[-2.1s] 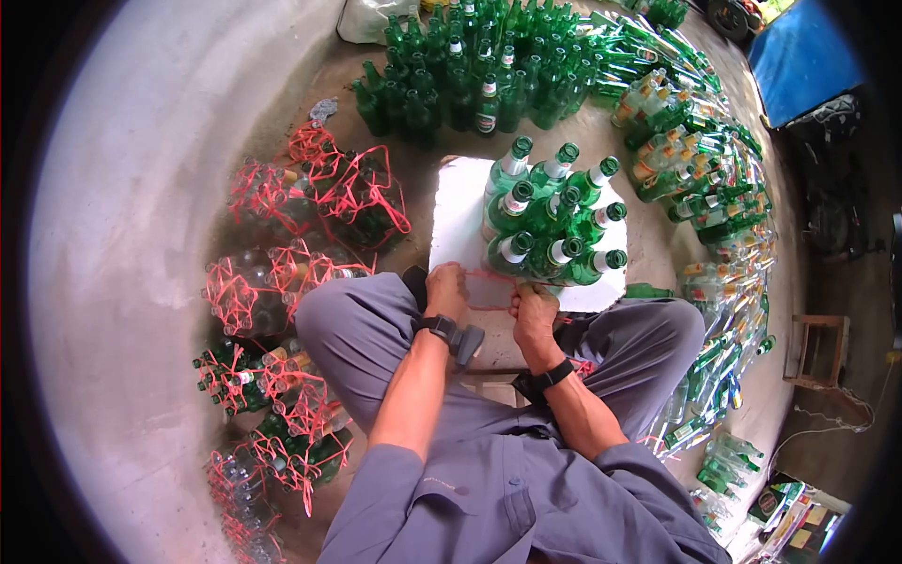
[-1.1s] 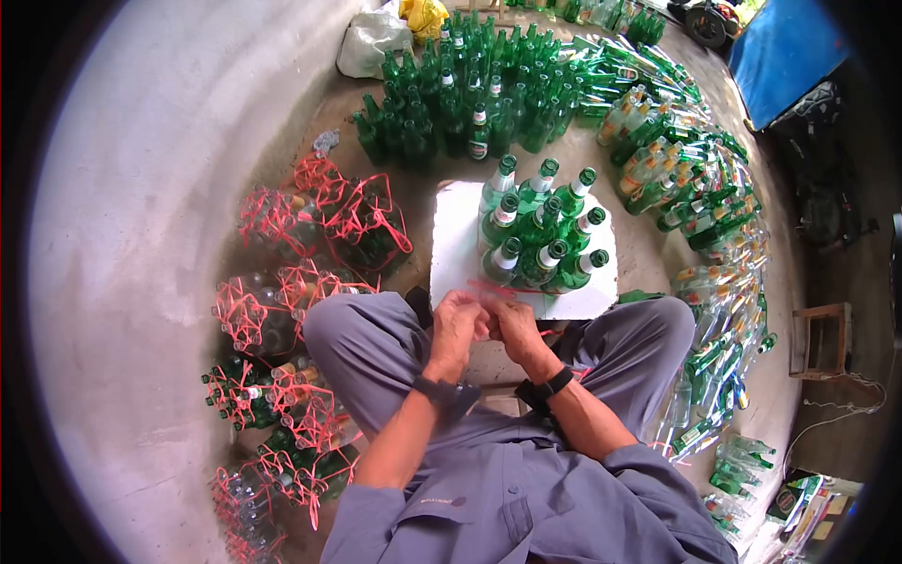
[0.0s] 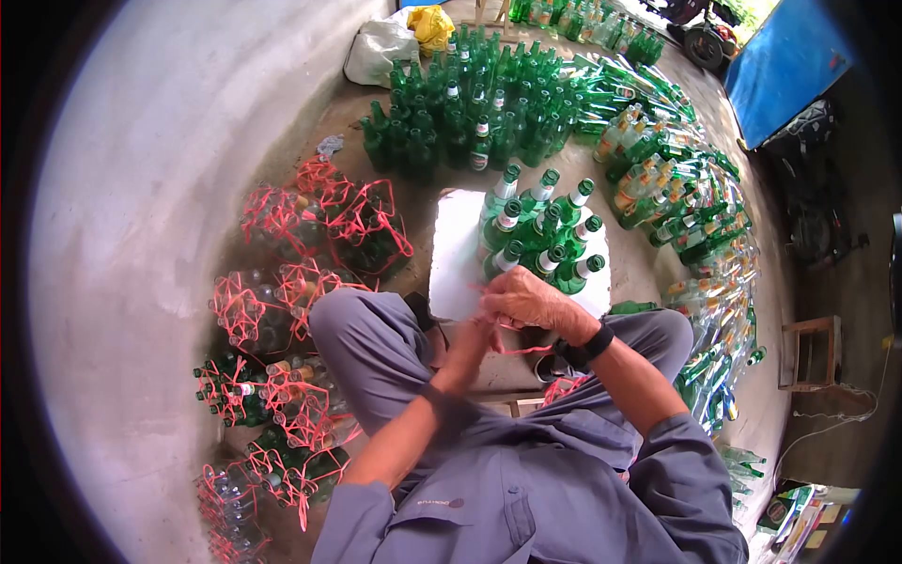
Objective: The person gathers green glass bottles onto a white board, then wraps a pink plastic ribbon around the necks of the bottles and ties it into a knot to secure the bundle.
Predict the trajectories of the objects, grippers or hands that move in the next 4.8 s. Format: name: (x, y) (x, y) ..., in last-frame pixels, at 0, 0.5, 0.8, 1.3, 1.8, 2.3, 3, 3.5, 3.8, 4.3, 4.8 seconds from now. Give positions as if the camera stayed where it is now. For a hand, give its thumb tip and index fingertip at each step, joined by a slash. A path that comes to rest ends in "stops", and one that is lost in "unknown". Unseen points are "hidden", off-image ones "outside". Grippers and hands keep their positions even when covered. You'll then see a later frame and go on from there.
pink plastic ribbon: (496, 336) (477, 299) (461, 289) (459, 314) (477, 338) (476, 267) (499, 255) (503, 270) (492, 291) (485, 274) (511, 311)
left hand: (499, 311)/(510, 324) (479, 306)/(484, 309) (452, 297)/(458, 304) (443, 346)/(454, 351) (464, 376)/(478, 380) (490, 290)/(500, 295) (501, 276)/(507, 278) (500, 279)/(507, 278) (489, 314)/(494, 319) (463, 268)/(472, 278) (532, 246)/(536, 263)
right hand: (486, 303)/(498, 315) (495, 305)/(500, 301) (470, 281)/(470, 286) (485, 282)/(480, 286) (472, 297)/(480, 306) (493, 245)/(490, 246) (525, 235)/(517, 234) (517, 257)/(534, 258) (510, 253)/(523, 243) (510, 257)/(520, 248) (511, 269)/(516, 249)

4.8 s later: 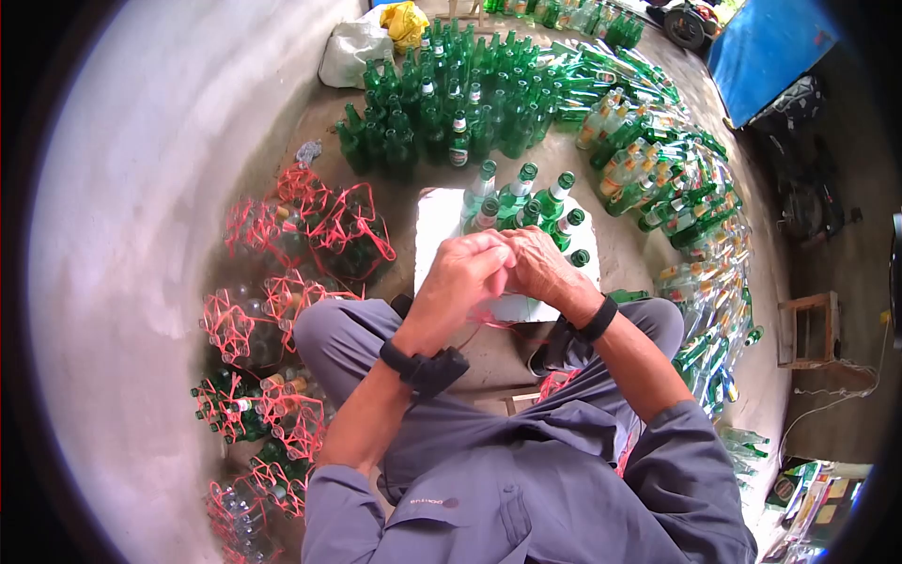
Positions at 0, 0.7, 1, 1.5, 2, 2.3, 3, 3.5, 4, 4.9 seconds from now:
pink plastic ribbon: (489, 319) (467, 367) (502, 279) (492, 309) (461, 300) (464, 309) (469, 310) (464, 299) (515, 278) (566, 157)
left hand: (507, 250)/(513, 266) (492, 283)/(502, 297) (526, 364)/(534, 369) (428, 305)/(435, 305) (400, 276)/(412, 283) (412, 288)/(430, 302) (431, 281)/(453, 291) (370, 257)/(376, 264) (439, 271)/(425, 269) (515, 145)/(513, 146)
right hand: (491, 271)/(495, 250) (483, 311)/(497, 261) (483, 337)/(491, 297) (545, 313)/(530, 322) (535, 318)/(519, 338) (540, 316)/(519, 336) (517, 327)/(507, 363) (523, 325)/(506, 346) (596, 287)/(572, 303) (620, 250)/(594, 272)

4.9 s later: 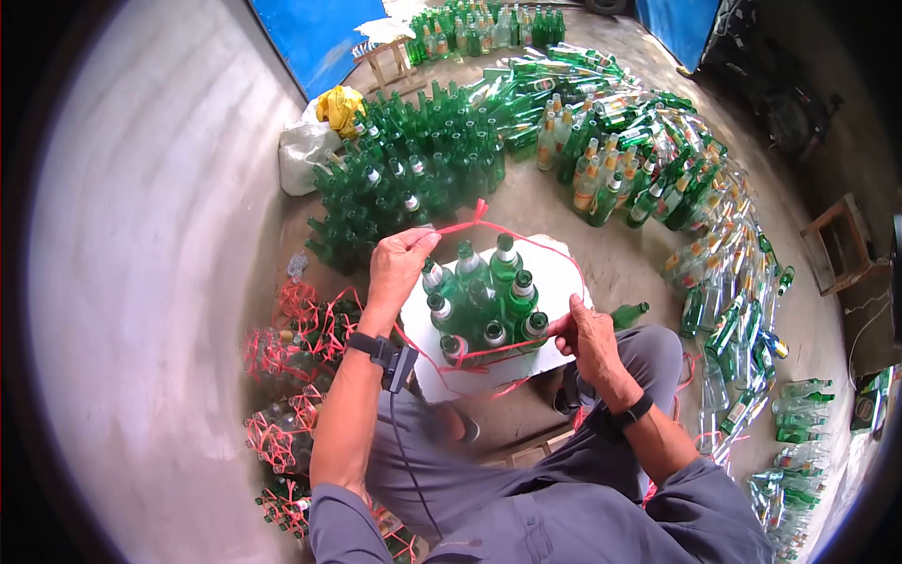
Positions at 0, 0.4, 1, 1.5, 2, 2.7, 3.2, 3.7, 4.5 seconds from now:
pink plastic ribbon: (486, 226) (490, 228) (488, 349) (478, 352) (461, 360) (468, 355) (470, 355) (460, 358) (457, 357)
left hand: (431, 236)/(434, 235) (441, 228)/(436, 233) (413, 297)/(416, 306) (434, 357)/(442, 361) (462, 386)/(475, 393) (456, 366)/(439, 347) (444, 353)/(448, 341) (448, 361)/(448, 358) (447, 361)/(453, 360)
right hand: (576, 296)/(557, 328) (572, 293)/(556, 322) (550, 308)/(546, 314) (549, 315)/(544, 320) (474, 371)/(473, 380) (468, 376)/(465, 390) (480, 383)/(483, 396) (476, 392)/(482, 404) (426, 325)/(446, 308)

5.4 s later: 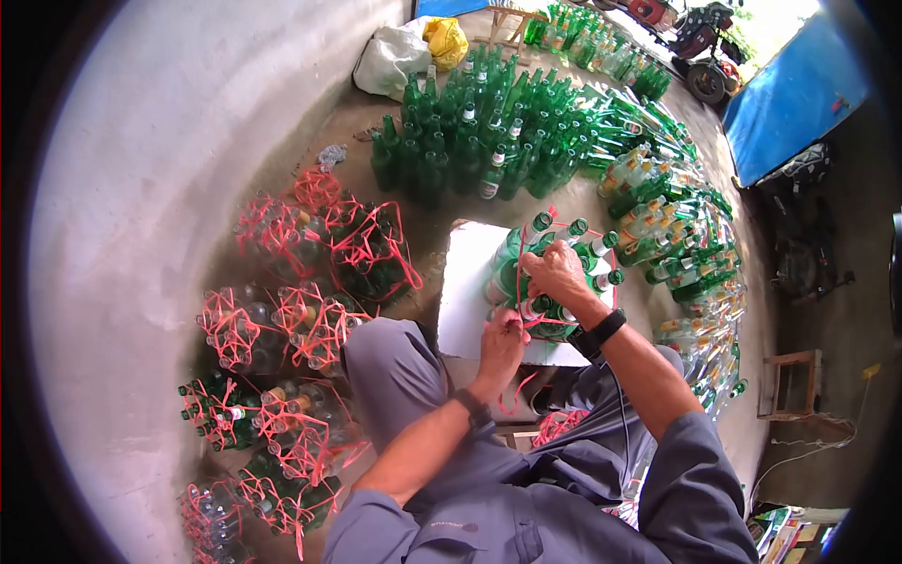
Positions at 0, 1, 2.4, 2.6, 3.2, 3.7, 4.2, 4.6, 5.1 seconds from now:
right hand: (525, 261)/(537, 268) (515, 259)/(527, 268) (607, 283)/(622, 282) (611, 284)/(623, 283) (601, 277)/(616, 268) (576, 273)/(592, 274) (586, 273)/(598, 275) (582, 273)/(595, 270) (524, 266)/(534, 266)

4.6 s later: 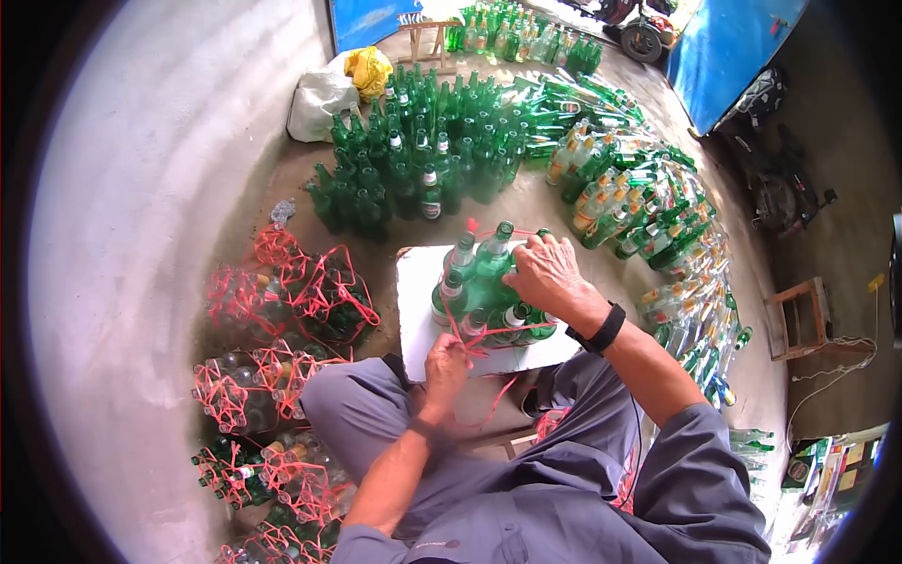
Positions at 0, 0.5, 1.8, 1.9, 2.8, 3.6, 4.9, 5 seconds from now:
green glass bottle: hidden hidden (623, 326) (623, 326) (605, 335) (662, 239) (504, 289) (499, 283)
right hand: (513, 278)/(527, 271) (448, 286)/(461, 282) (632, 237)/(641, 245) (658, 253)/(667, 260) (617, 326)/(624, 335) (742, 244)/(731, 248) (517, 302)/(540, 287) (518, 292)/(541, 280)

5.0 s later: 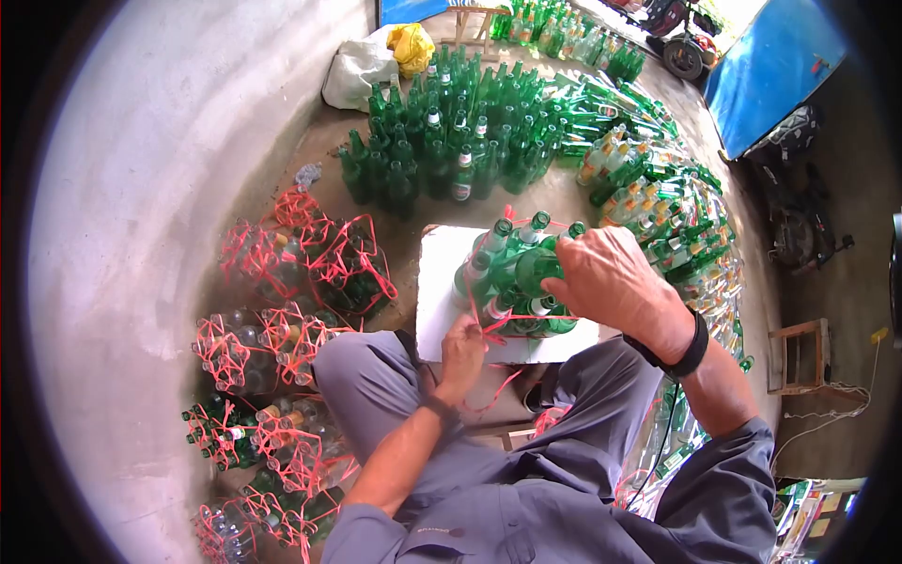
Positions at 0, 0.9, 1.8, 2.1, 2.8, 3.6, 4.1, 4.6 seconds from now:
pink plastic ribbon: (493, 326) (494, 325) (496, 327) (497, 324) (498, 322) (504, 321) (525, 316) (533, 317)
green glass bottle: (537, 271) (517, 261) (513, 275) (505, 269) (514, 274) stops
left hand: (475, 326)/(481, 332) (477, 323)/(480, 327) (481, 325)/(486, 330) (483, 324)/(487, 331) (497, 346)/(503, 355) (497, 366)/(492, 356) (520, 301)/(474, 260) (515, 302)/(477, 257)
right hand: (558, 281)/(582, 273) (526, 258)/(556, 252) (514, 277)/(538, 273) (511, 276)/(529, 270) (500, 338)/(511, 338) (508, 322)/(500, 335) (500, 323)/(488, 337) (516, 326)/(509, 336)

